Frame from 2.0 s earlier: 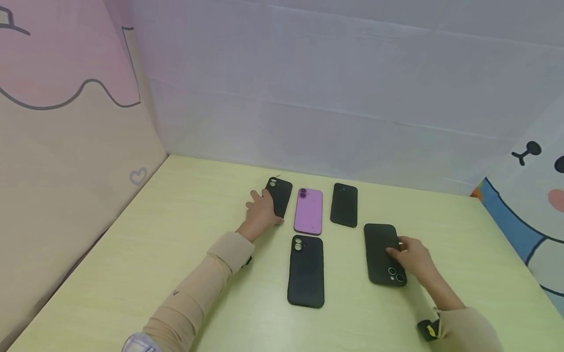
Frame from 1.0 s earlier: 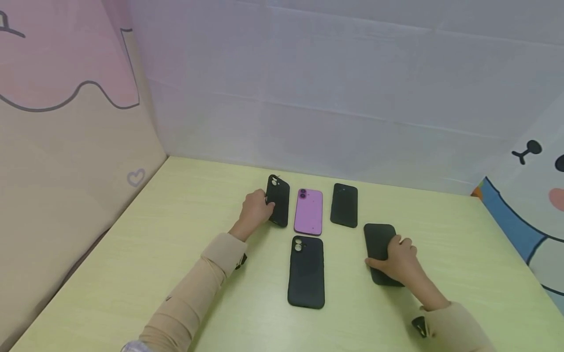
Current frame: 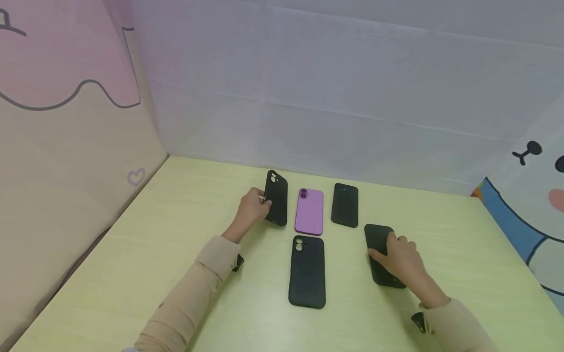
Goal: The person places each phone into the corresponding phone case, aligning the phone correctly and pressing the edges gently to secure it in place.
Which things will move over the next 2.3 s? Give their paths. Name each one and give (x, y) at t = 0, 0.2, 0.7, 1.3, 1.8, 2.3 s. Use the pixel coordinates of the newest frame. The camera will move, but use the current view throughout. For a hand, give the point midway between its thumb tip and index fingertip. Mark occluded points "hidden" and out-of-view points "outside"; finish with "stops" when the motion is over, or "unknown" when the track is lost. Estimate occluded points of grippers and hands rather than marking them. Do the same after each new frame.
black phone case: (277, 198) (278, 198) (281, 201) (291, 208) (294, 212) (298, 215)
left hand: (266, 198) (266, 198) (269, 203) (277, 212) (281, 216) (285, 220)
right hand: (380, 247) (377, 236) (366, 219) (352, 212) (344, 208) (339, 210)

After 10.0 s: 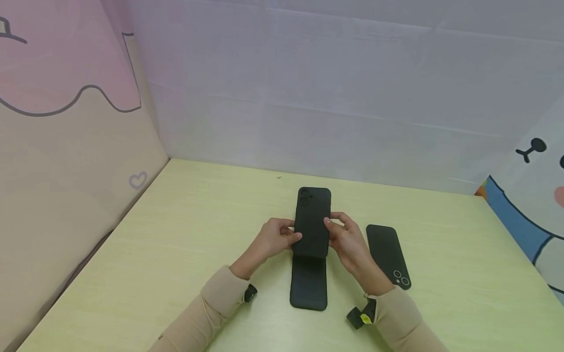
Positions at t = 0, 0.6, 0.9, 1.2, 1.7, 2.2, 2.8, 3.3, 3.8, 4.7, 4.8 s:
black phone case: (312, 222) (314, 223) (317, 221) (319, 222) (320, 220) (320, 216) (316, 218) (316, 212) stops
black smartphone: (312, 222) (314, 223) (317, 221) (319, 222) (320, 220) (320, 216) (316, 218) (316, 212) stops
left hand: (299, 230) (301, 233) (302, 235) (300, 233) (297, 228) (299, 230) (292, 221) (295, 221) (296, 224) (292, 222) (291, 222)
right hand: (323, 217) (326, 218) (328, 218) (333, 216) (332, 213) (333, 208) (343, 207) stops

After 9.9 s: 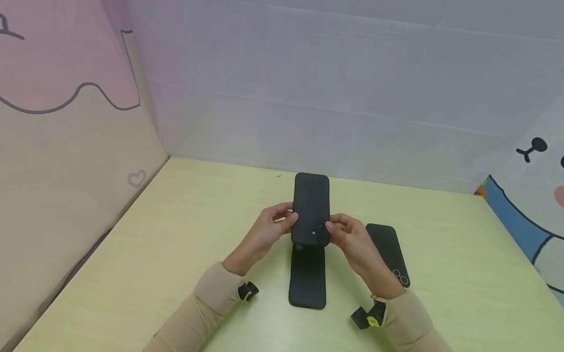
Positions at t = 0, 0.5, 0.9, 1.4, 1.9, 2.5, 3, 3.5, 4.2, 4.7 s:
black phone case: (311, 208) (315, 207) (320, 213) (327, 225) (329, 230) (328, 225) (331, 226) (338, 225) (347, 228) (350, 231)
black smartphone: (311, 208) (315, 207) (320, 213) (327, 225) (329, 230) (328, 225) (331, 226) (338, 225) (347, 228) (350, 231)
left hand: (298, 211) (304, 221) (306, 226) (310, 238) (312, 241) (312, 238) (315, 237) (316, 232) (305, 211) (301, 203)
right hand: (324, 223) (327, 220) (335, 212) (349, 207) (349, 209) (344, 215) (346, 219) (355, 217) (363, 218) (364, 219)

